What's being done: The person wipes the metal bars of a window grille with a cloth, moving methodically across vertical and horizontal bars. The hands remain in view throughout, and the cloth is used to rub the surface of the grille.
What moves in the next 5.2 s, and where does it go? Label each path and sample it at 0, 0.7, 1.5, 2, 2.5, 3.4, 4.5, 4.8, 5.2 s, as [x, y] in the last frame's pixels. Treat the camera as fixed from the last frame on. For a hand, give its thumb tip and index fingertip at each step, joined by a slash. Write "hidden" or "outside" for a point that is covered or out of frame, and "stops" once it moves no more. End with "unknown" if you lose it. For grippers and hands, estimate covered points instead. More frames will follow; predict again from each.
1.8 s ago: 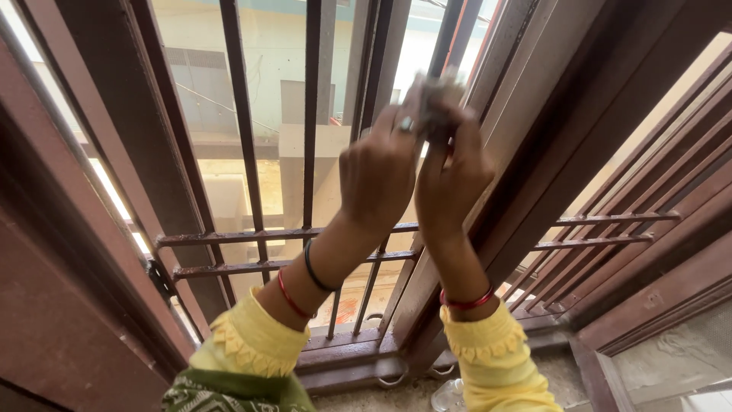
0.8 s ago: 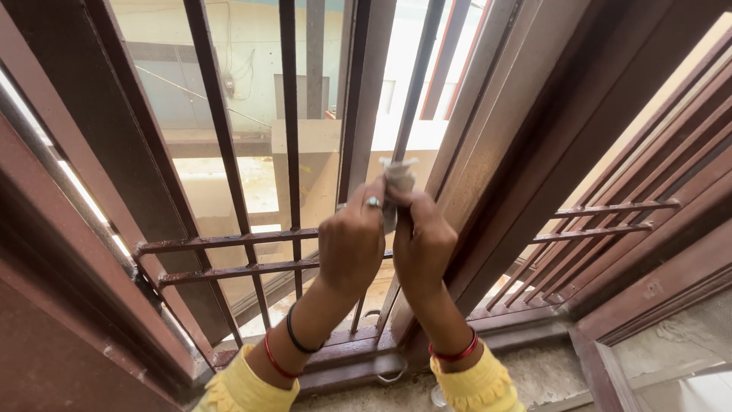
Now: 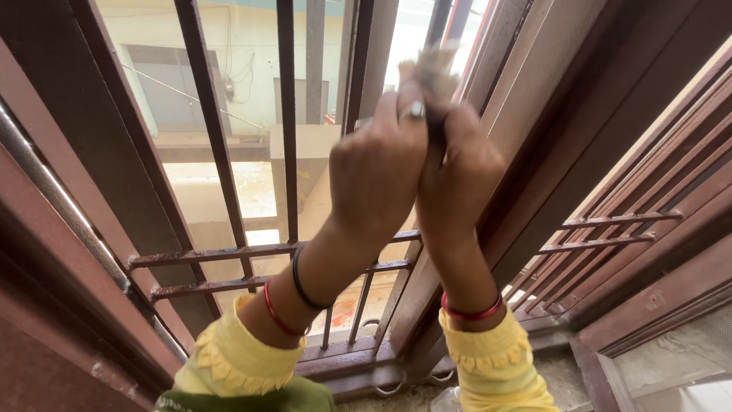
small grey-white cloth: [433, 78] [400, 219] [347, 176] [365, 51] [350, 164] [330, 253] [308, 167] [307, 119] [341, 40]
left hand: [412, 112]/[401, 84] [373, 240]/[377, 209] [339, 194]/[329, 173] [348, 88]/[333, 56] [340, 188]/[324, 169] [338, 277]/[315, 227] [307, 171]/[296, 159] [311, 126]/[305, 120] [304, 24]/[307, 10]
right hand: [428, 106]/[433, 109] [415, 236]/[410, 227] [352, 200]/[359, 172] [365, 86]/[379, 50] [356, 180]/[362, 170] [350, 268]/[349, 250] [367, 222]/[358, 213] [355, 218]/[358, 192] [344, 192]/[354, 161]

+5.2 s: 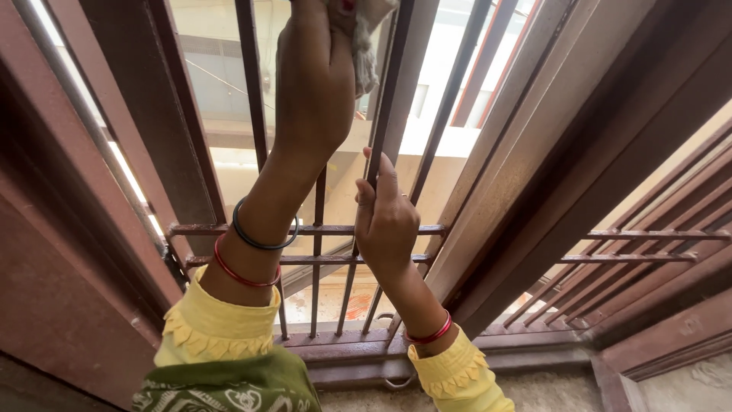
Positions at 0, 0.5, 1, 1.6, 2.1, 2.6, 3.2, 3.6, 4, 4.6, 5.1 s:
small grey-white cloth: [367, 32] [331, 121] [315, 192] [265, 167] [281, 32] [261, 127] [204, 232] [193, 183] [180, 54] [201, 151] [198, 230]
left hand: [334, 15]/[338, 3] [324, 128]/[329, 120] [299, 194]/[296, 182] [264, 168]/[244, 155] outside [268, 129]/[259, 120] [198, 234]/[185, 221] [183, 178]/[177, 148] [162, 40]/[174, 24] [208, 155]/[170, 112] [185, 229]/[186, 216]
right hand: [361, 177]/[373, 149] [358, 176]/[368, 149] [360, 179]/[365, 154] [360, 181]/[364, 158] [361, 183]/[368, 159] [360, 180]/[366, 157] [357, 178]/[361, 154] [356, 181]/[361, 158] [358, 182]/[363, 159] [359, 180]/[365, 156] [355, 205]/[368, 179]

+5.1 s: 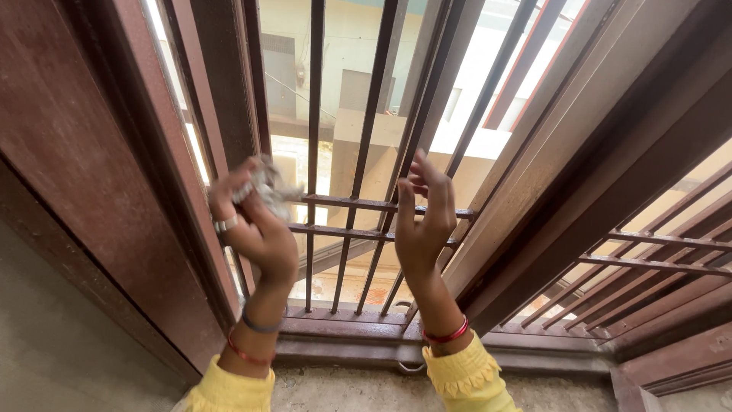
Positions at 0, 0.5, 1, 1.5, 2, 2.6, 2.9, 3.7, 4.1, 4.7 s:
small grey-white cloth: [265, 187] [396, 220] [378, 214] [238, 195] [356, 211] [477, 197] [438, 189] [433, 182] [438, 182] [502, 37]
left hand: [255, 184]/[258, 173] [362, 254]/[365, 229] [361, 254]/[356, 232] [355, 250]/[357, 222] [348, 246]/[354, 232] [339, 247]/[346, 229] [340, 245]/[345, 228] [345, 245]/[346, 230] [342, 245]/[346, 231] [347, 230]/[348, 218]
right hand: [400, 181]/[414, 160] [407, 238]/[408, 220] [380, 224]/[376, 214] [250, 217]/[231, 200] [358, 215]/[358, 208] [469, 210]/[474, 198] [429, 204]/[442, 191] [439, 171]/[453, 150] [439, 191]/[444, 192] [511, 39]/[509, 49]

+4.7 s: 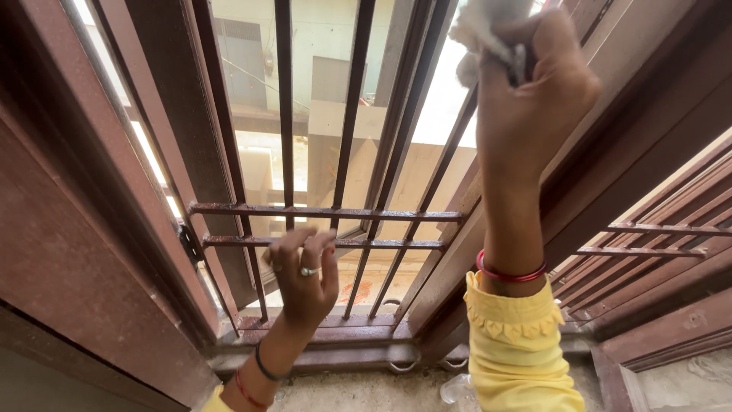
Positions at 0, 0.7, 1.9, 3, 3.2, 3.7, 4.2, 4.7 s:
small grey-white cloth: [492, 25] [430, 188] [428, 193] [421, 54] [403, 116] [395, 191] [353, 221] [354, 182]
left hand: [331, 242]/[331, 229] [356, 109]/[379, 112] [359, 121]/[370, 79] [355, 140]/[348, 79] [354, 139]/[346, 79] [341, 194]/[340, 144] [329, 195]/[326, 181] [335, 190]/[325, 166]
right hand: [501, 27]/[500, 39] [423, 200]/[427, 203] [425, 197]/[431, 195] [408, 69]/[419, 76] [399, 135]/[406, 138] [398, 203]/[400, 197] [381, 226]/[396, 192] [351, 212]/[370, 188]

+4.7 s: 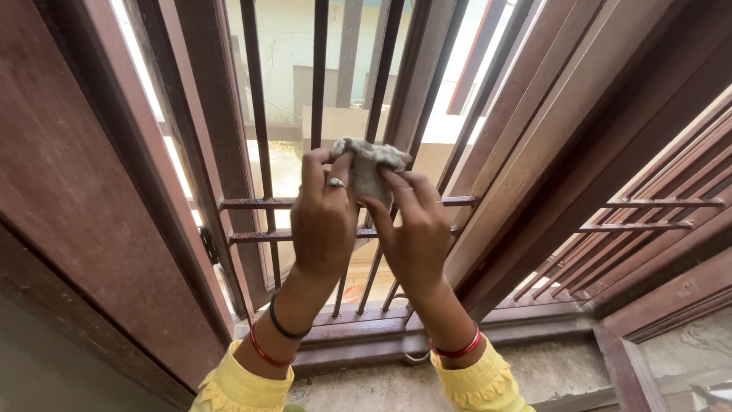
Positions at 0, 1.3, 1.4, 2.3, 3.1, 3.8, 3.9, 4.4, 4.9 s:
small grey-white cloth: [371, 167] [364, 142] [359, 159] [317, 149] [314, 49] [317, 116] [319, 137] [233, 160] [260, 102]
left hand: [353, 176]/[343, 154] [356, 159]/[346, 151] [351, 174]/[345, 168] [320, 161]/[298, 139] [324, 55]/[310, 49] [323, 118]/[308, 115] [323, 139]/[307, 135] [250, 173]/[222, 156] [266, 98]/[244, 95]
right hand: [370, 195]/[387, 171] [369, 157]/[376, 155] [366, 171]/[374, 172] [381, 184]/[377, 175] [406, 190]/[398, 188] [405, 192]/[398, 189] stops

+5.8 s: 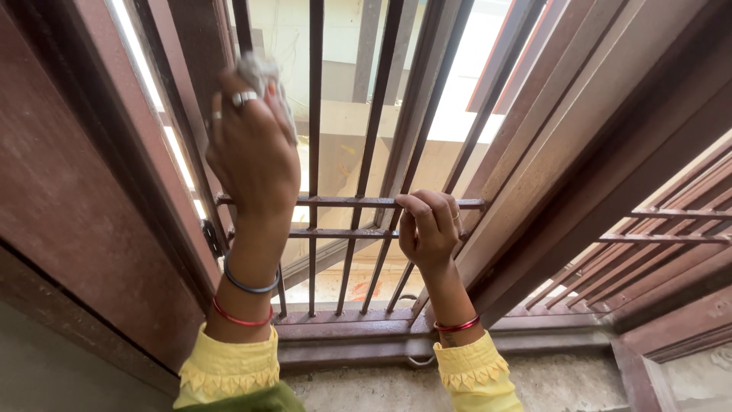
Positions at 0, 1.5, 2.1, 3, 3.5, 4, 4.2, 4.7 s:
small grey-white cloth: [262, 78] [367, 283] [379, 302] [401, 202] [253, 188] [354, 192] [412, 200] [455, 199]
left hand: [262, 80]/[246, 74] [372, 330]/[344, 306] [374, 325]/[351, 303] [312, 249]/[307, 236] [321, 249]/[319, 237] [306, 241]/[306, 231] stops
right hand: [411, 200]/[402, 198] [383, 270]/[370, 270] [383, 302]/[373, 292] [388, 221]/[388, 215] [258, 214]/[247, 204] [352, 217]/[348, 210] [407, 214]/[406, 212] [445, 222]/[444, 210]

